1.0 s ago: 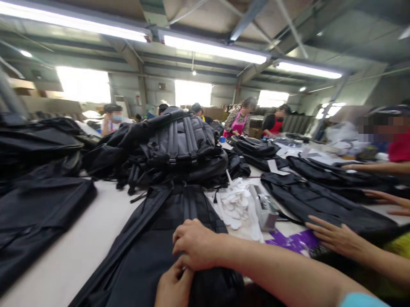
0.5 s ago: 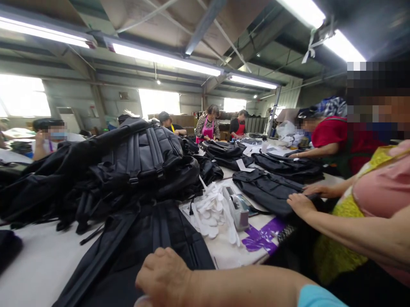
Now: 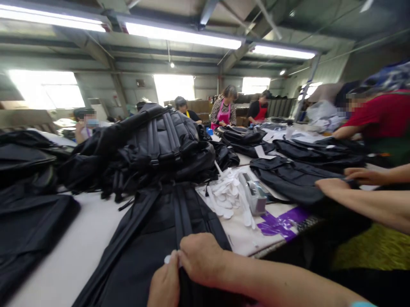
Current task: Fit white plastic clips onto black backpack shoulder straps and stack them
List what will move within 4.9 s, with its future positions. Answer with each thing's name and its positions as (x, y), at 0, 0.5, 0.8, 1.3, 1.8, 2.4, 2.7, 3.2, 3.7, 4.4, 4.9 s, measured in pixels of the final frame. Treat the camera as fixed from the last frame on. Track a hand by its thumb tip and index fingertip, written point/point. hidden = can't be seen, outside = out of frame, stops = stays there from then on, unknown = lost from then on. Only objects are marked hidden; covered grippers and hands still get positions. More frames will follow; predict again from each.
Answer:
black backpack with shoulder straps: (160, 247) (160, 252) (156, 259) (162, 259) (161, 263) (151, 277) (152, 278) (143, 286) (146, 281) (149, 276) (161, 270)
white plastic strap clip: (174, 258) (184, 255) (182, 255) (194, 259) hidden hidden hidden (184, 262) stops
right hand: (181, 256)/(185, 258) (196, 255)/(178, 253) (190, 263)/(170, 265) (203, 259)/(177, 276) (169, 292)/outside (109, 293)/(102, 278) outside/(50, 294) outside/(61, 301) (59, 287)/(58, 293) (88, 269)/(97, 266) (105, 269)/(120, 258)

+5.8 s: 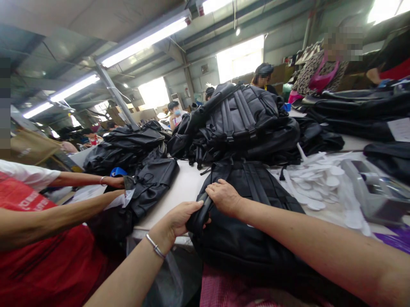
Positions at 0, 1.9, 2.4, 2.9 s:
black backpack with shoulder straps: (243, 213) (247, 191) (242, 196) (238, 201)
white plastic strap clip: hidden hidden (304, 188) (268, 209)
right hand: (211, 197)/(209, 195) (296, 191)/(287, 187) (309, 196)/(306, 196) (254, 190)/(253, 193)

